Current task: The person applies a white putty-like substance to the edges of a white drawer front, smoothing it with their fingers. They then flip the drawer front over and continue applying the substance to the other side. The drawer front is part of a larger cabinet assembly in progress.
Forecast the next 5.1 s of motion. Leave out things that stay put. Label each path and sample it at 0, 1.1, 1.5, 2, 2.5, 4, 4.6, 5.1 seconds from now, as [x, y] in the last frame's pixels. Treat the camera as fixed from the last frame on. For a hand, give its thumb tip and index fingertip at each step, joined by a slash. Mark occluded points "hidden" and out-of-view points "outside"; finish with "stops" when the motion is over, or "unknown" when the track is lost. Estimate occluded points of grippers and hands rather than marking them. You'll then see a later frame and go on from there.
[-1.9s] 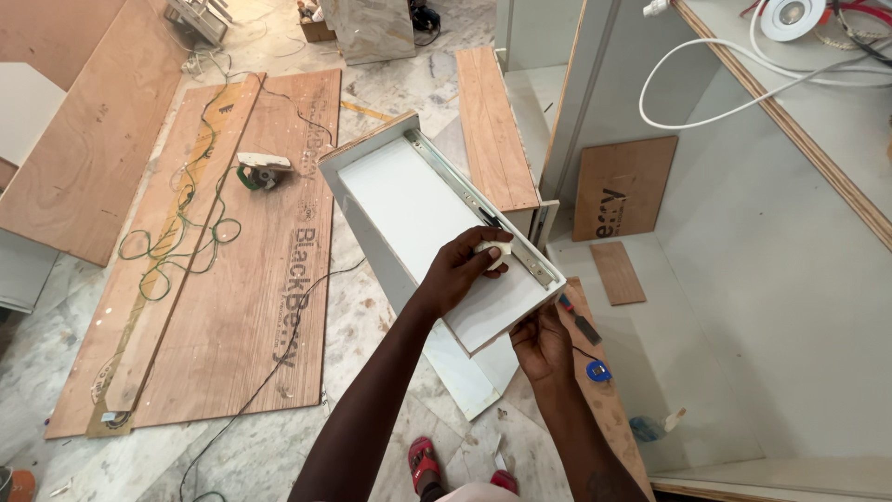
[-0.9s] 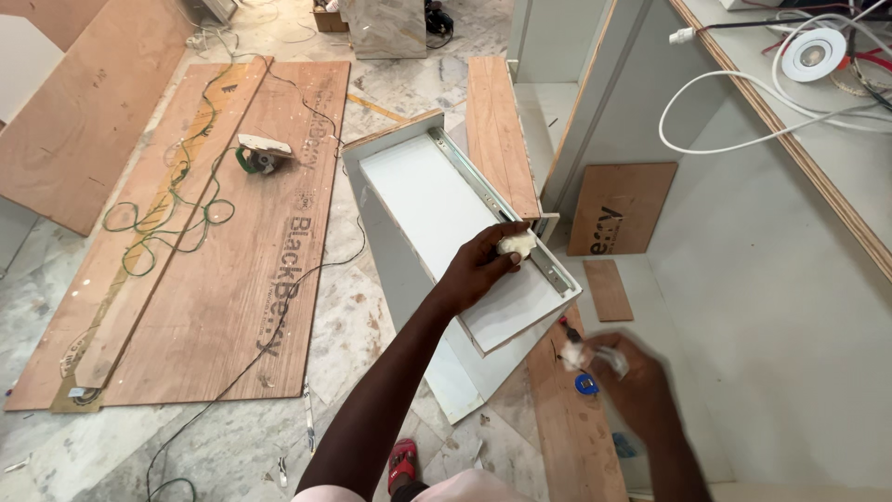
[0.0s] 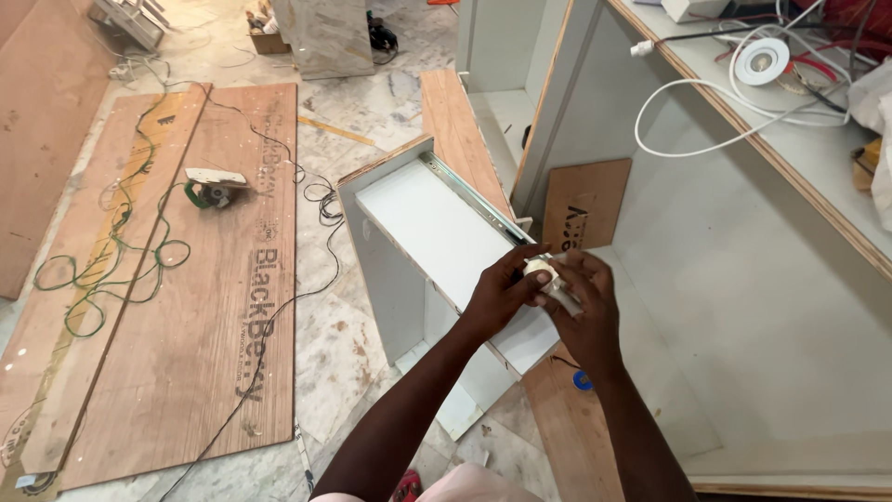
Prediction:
white drawer with metal slide rails: [443, 279] [440, 283] [439, 272] [439, 275] [432, 272] [457, 293] stops
cream putty-like ball of masking tape: [541, 271] [563, 274] [574, 283] [555, 282] [562, 287] [596, 483] [613, 474] [671, 466]
left hand: [545, 273]/[548, 249] [561, 279]/[564, 260] [557, 286]/[556, 271] [379, 244]/[358, 222] [372, 240]/[369, 239] outside [600, 466]/[626, 478] [555, 406]/[566, 425]
right hand: [538, 297]/[552, 262] [567, 289]/[574, 262] [563, 293]/[574, 270] [549, 280]/[559, 275] [538, 284]/[578, 269] [609, 491]/[594, 462] [616, 485]/[596, 454] [697, 477]/[666, 438]

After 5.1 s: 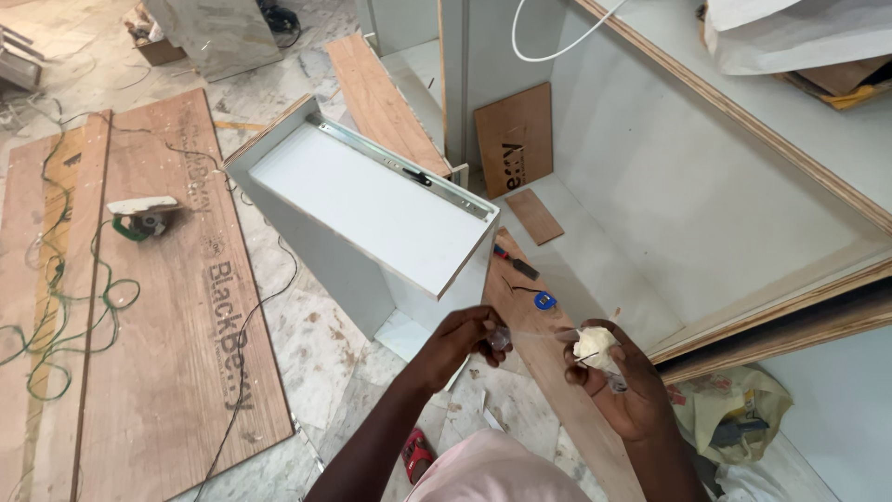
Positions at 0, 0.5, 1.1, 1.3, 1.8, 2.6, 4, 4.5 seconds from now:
cream putty-like ball of masking tape: [595, 347] [570, 333] [524, 380] [535, 370] [506, 379] [452, 380] [498, 396] [547, 382]
left hand: [487, 323]/[501, 337] [569, 392]/[579, 395] [547, 366]/[560, 347] [494, 344]/[524, 308] [502, 354]/[521, 351] [459, 376]/[461, 363] [495, 389]/[504, 368] [522, 380]/[550, 346]
right hand: [616, 349]/[589, 324] [565, 346]/[584, 320] [515, 375]/[529, 328] [523, 368]/[546, 311] [500, 371]/[502, 323] [494, 284]/[497, 283] [499, 430]/[499, 388] [540, 388]/[539, 330]

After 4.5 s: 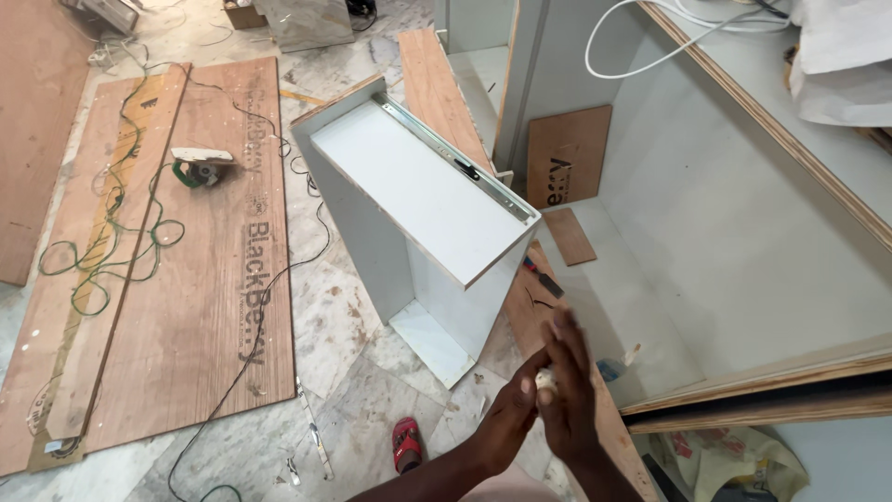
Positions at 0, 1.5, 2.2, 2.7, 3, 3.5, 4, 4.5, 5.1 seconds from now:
white drawer with metal slide rails: [418, 226] [432, 198] [363, 146] [340, 109] [366, 142] [353, 147] [351, 158] [359, 142] [382, 77]
left hand: [521, 372]/[556, 349] [418, 216]/[419, 188] [354, 170]/[361, 145] [338, 114]/[345, 98] [328, 114]/[338, 97] [310, 107]/[321, 86] [303, 94]/[310, 84] [298, 60]/[308, 51] outside
right hand: [537, 384]/[547, 330] [560, 250]/[563, 239] [427, 176]/[441, 165] [475, 200]/[476, 209] [450, 233]/[476, 219] [436, 217]/[448, 224] [444, 255]/[461, 257] [441, 256]/[464, 262] [460, 223]/[485, 227]

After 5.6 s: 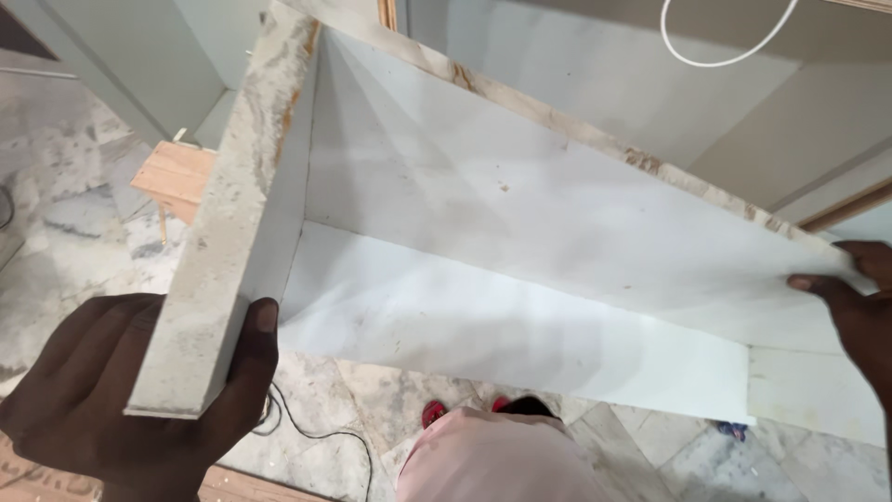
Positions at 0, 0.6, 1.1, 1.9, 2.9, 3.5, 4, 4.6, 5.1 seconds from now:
white drawer with metal slide rails: [488, 265] [408, 390] [468, 439] [614, 334] [646, 337] [670, 272] [579, 276] [518, 265] [499, 266]
left hand: [255, 310]/[206, 302] outside outside [631, 261]/[588, 241] [648, 280]/[568, 266] [474, 200]/[401, 214] [402, 301]/[377, 321] [384, 307]/[374, 314] [372, 303]/[364, 288]
right hand: [792, 277]/[820, 264] [631, 318]/[643, 289] [517, 290]/[523, 254] [532, 423]/[552, 387] [736, 437]/[691, 420] outside [770, 335]/[780, 321] [641, 298]/[649, 286] [602, 300]/[602, 298]

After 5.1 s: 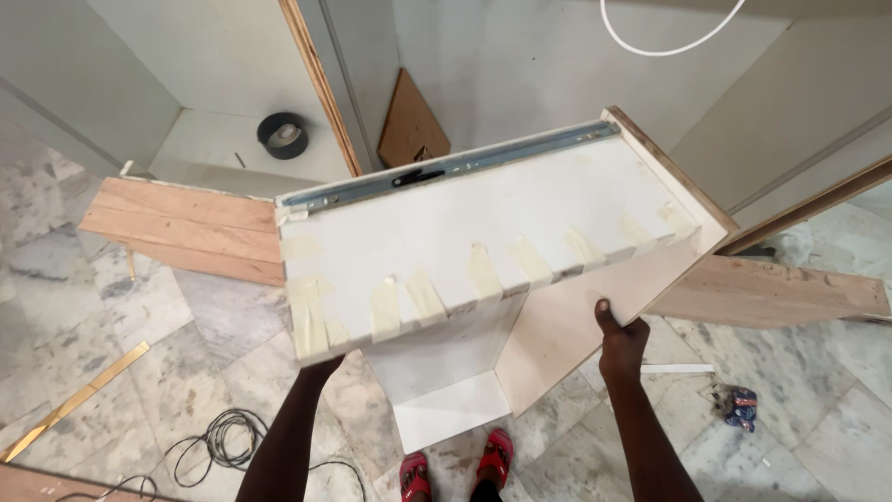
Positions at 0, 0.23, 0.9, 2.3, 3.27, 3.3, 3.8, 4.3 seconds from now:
white drawer with metal slide rails: [488, 272] [487, 276] [430, 284] [409, 342] [398, 336] stops
left hand: [354, 322]/[345, 308] [353, 315]/[342, 301] [443, 407]/[436, 388] [401, 270]/[382, 254] [375, 269]/[359, 256] [376, 269]/[360, 256] [376, 268]/[362, 260] [381, 272]/[369, 260]
right hand: [601, 302]/[600, 299] [595, 309]/[595, 308] [541, 328]/[548, 323] [595, 345]/[614, 316] [572, 299]/[570, 287] [572, 299]/[571, 289] [577, 320]/[581, 317] [556, 356]/[590, 327]

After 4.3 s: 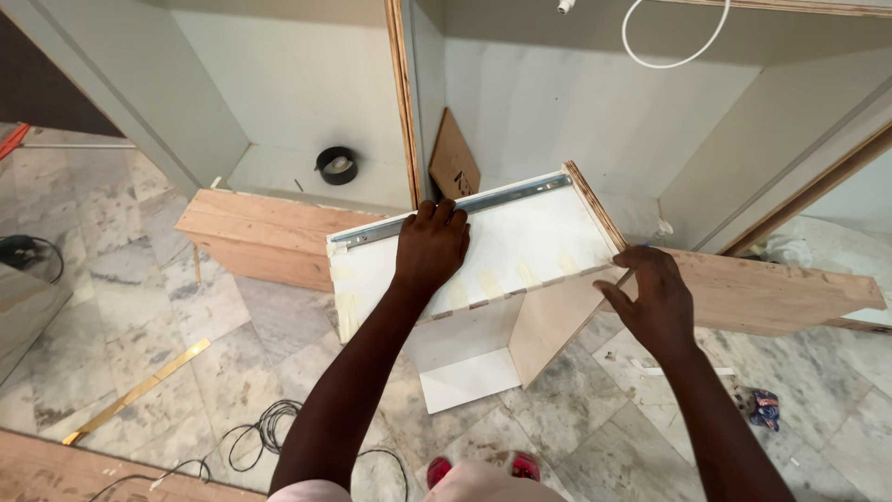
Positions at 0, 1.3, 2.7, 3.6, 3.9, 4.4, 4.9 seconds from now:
cream putty-like ball of masking tape: hidden hidden hidden [503, 260] [497, 256] [505, 246] [531, 247]
left hand: [466, 227]/[458, 219] [552, 294]/[544, 269] [551, 292]/[542, 273] [500, 218]/[527, 214] [483, 210]/[515, 196] [498, 214]/[524, 217] [532, 258]/[525, 240]
right hand: [595, 284]/[620, 258] [581, 303]/[594, 284] [593, 282]/[584, 273] [542, 311]/[544, 302] [511, 260]/[510, 240] [502, 265]/[516, 240] [538, 254]/[543, 230]

